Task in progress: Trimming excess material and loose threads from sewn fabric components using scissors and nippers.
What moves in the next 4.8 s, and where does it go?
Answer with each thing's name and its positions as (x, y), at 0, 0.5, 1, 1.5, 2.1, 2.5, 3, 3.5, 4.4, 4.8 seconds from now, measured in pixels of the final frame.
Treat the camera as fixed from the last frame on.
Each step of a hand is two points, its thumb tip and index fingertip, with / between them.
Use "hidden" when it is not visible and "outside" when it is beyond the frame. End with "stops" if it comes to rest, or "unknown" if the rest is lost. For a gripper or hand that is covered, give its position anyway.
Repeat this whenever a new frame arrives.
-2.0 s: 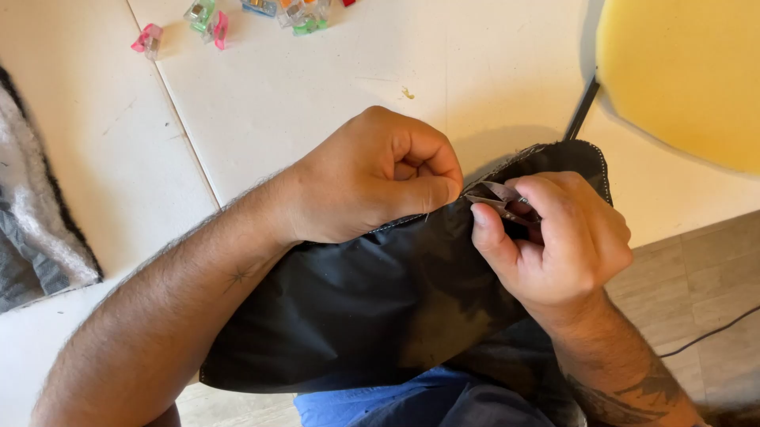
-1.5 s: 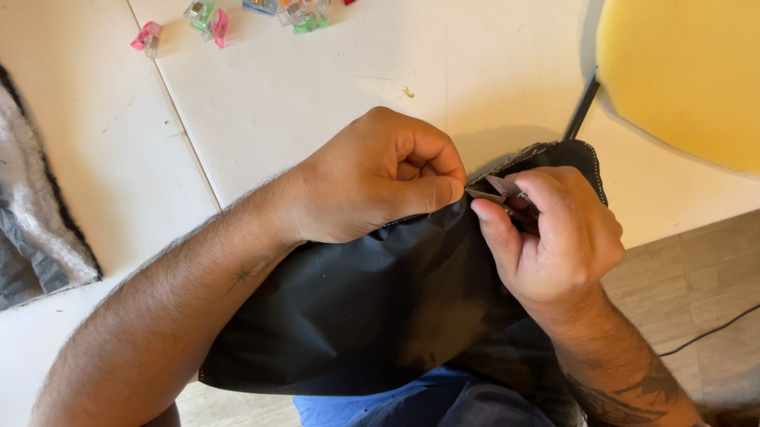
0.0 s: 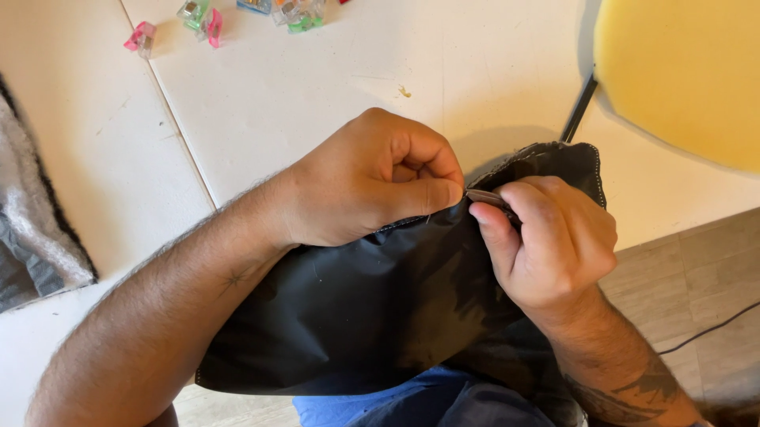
metal thread snips: (496, 200) (503, 213) (499, 209) (503, 217) (502, 212) (517, 222) (499, 215) (500, 215) (548, 210) (515, 190)
left hand: (458, 191)/(453, 209) (448, 209)/(444, 221) (448, 204)/(446, 219) (447, 208)/(441, 223) (447, 206)/(443, 222) (441, 223)/(435, 226) (442, 226)/(439, 227) (445, 224)/(440, 224) (433, 240)/(417, 236) (422, 198)/(418, 198)
right hand: (483, 210)/(508, 190) (480, 218)/(511, 196) (474, 214)/(507, 195) (479, 221)/(511, 198) (474, 217)/(508, 193) (485, 227)/(519, 197) (470, 226)/(506, 195) (469, 222)/(505, 194) (520, 209)/(555, 182) (483, 179)/(483, 168)

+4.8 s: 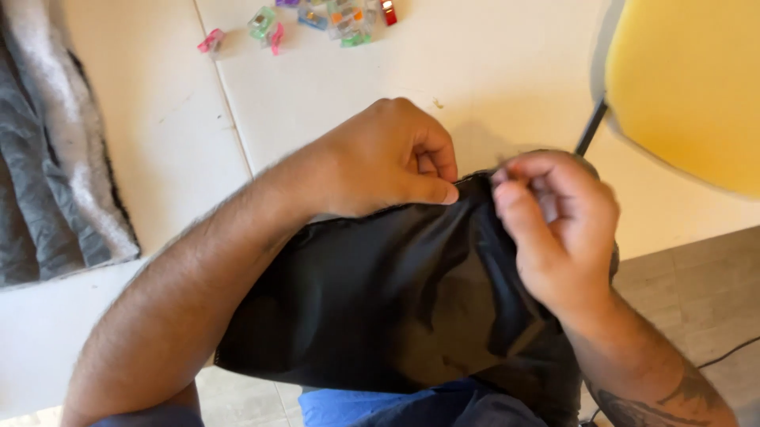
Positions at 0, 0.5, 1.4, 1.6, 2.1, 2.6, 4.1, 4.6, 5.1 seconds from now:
metal thread snips: (537, 193) (485, 199) (457, 181) (428, 238) (374, 262) (359, 335) outside outside outside
black quilted fabric piece with lining: (410, 291) (427, 285) (418, 296) (363, 334) (370, 369) (392, 354) outside outside outside
left hand: (452, 196)/(448, 196) (447, 160)/(450, 160) (235, 382)/(206, 343) (252, 364)/(229, 347) (293, 407)/(293, 388) (270, 400)/(251, 407) outside outside outside
right hand: (509, 182)/(508, 174) (469, 198)/(468, 194) (440, 182)/(446, 173) (400, 245)/(414, 218) (342, 249)/(365, 258) (317, 341)/(348, 340) outside outside outside

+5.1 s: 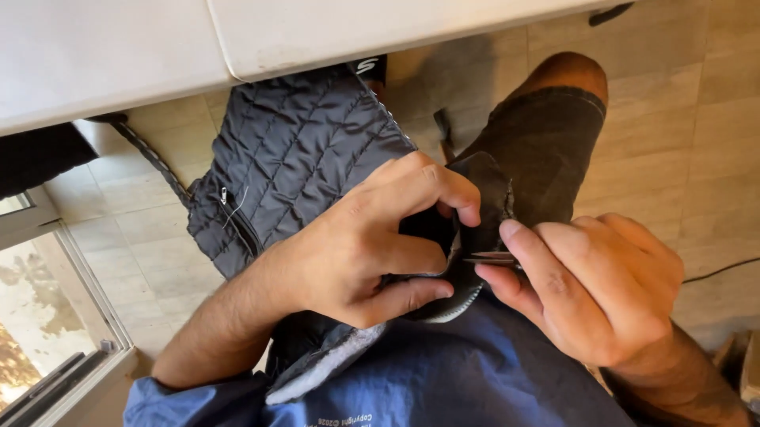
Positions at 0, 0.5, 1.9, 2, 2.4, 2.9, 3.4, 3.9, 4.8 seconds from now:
metal thread snips: (499, 259) (489, 257) (509, 260) (551, 239) (559, 230) (564, 219) (545, 210) (560, 212) (481, 235)
black quilted fabric piece with lining: (338, 190) (355, 188) (345, 188) (345, 181) (335, 188) (319, 175) (338, 184) (341, 191) (348, 173)
left hand: (454, 288)/(421, 279) (463, 294)/(437, 283) (454, 283)/(417, 280) (442, 278)/(400, 281) (423, 257)/(415, 263) (428, 220)/(392, 246) (432, 261)/(382, 280) (435, 320)/(382, 303) (447, 292)/(407, 275)
right hand: (483, 267)/(510, 225) (477, 266)/(503, 229) (489, 219)/(475, 216) (507, 191)/(511, 195) (501, 214)/(524, 194) (500, 204)/(530, 186) (478, 189)/(507, 184) (492, 209)/(527, 197) (468, 242)/(495, 206)

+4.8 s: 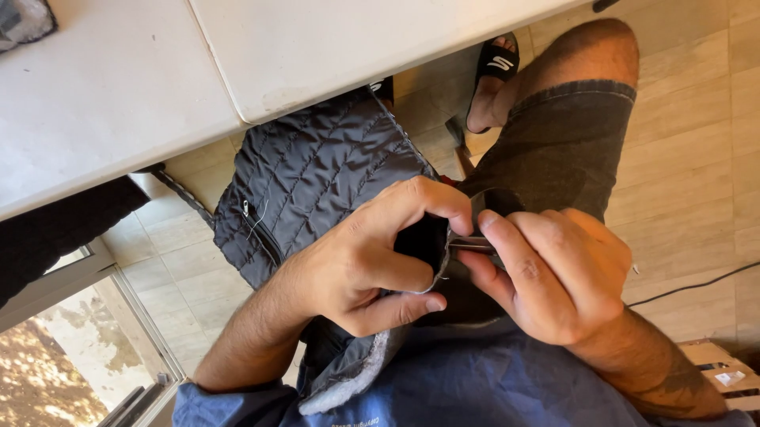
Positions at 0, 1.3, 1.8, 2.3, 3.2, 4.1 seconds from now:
metal thread snips: (479, 244) (474, 246) (480, 246) (475, 247) (471, 248) (569, 208)
black quilted fabric piece with lining: (338, 202) (327, 210) stops
left hand: (438, 305)/(408, 291) (428, 313)/(400, 297) (424, 312)/(394, 300) (427, 315)/(397, 300) (424, 316)/(394, 303) (420, 293)/(393, 296)
right hand: (467, 253)/(489, 214) (461, 255)/(487, 215) (466, 256)/(492, 216) (463, 257)/(488, 220) (458, 259)/(483, 220) (504, 201)/(521, 185)

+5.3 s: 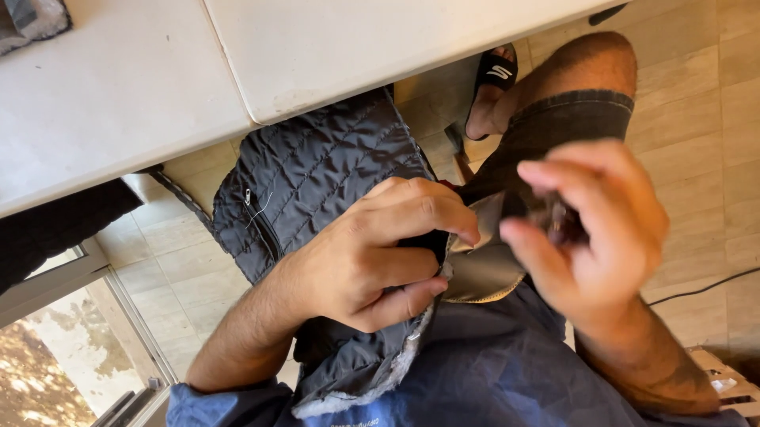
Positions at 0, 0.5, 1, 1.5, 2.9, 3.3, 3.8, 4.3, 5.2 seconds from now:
metal thread snips: (556, 221) (475, 255) (471, 257) (541, 228) (568, 179) (468, 244) (464, 241) (559, 229) (606, 183)
left hand: (441, 281)/(410, 284) (438, 280)/(413, 280) (441, 283)/(420, 278) (442, 294)/(419, 290) (434, 276)/(398, 284) (430, 273)/(405, 278) (437, 274)/(418, 275) (443, 279)/(409, 279) (386, 229)/(412, 253)
right hand: (507, 226)/(527, 171) (468, 265)/(483, 226) (459, 267)/(482, 229) (484, 251)/(535, 144) (530, 179)/(547, 134) (456, 252)/(486, 219) (450, 251)/(479, 217) (531, 234)/(549, 199) (545, 165)/(566, 150)

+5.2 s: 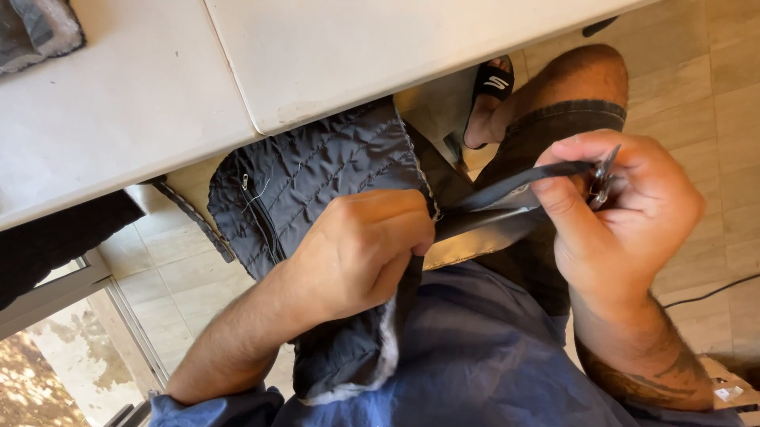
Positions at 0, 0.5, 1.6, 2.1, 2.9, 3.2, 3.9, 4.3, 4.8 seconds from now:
metal thread snips: (601, 184) (602, 184) (460, 224) (456, 227) (541, 197) (592, 180) (580, 205) (572, 213) (595, 105)
black quilted fabric piece with lining: (332, 199) (337, 195) (330, 208) (326, 214) (337, 212) (319, 203) (351, 198) (351, 200) (353, 208)
left hand: (385, 231)/(410, 253) (425, 233)/(394, 245) (429, 274)/(407, 280) (433, 276)/(412, 282) (442, 290)/(424, 291) (403, 266)/(387, 265) (456, 246)/(393, 247) (441, 243)/(420, 258) (439, 293)/(405, 294)
right hand: (541, 167)/(561, 152) (544, 160)/(559, 163) (449, 229)/(470, 200) (446, 235)/(470, 207) (499, 196)/(539, 174) (546, 149)/(596, 157) (537, 183)/(573, 197) (524, 187)/(563, 204) (526, 100)/(572, 116)

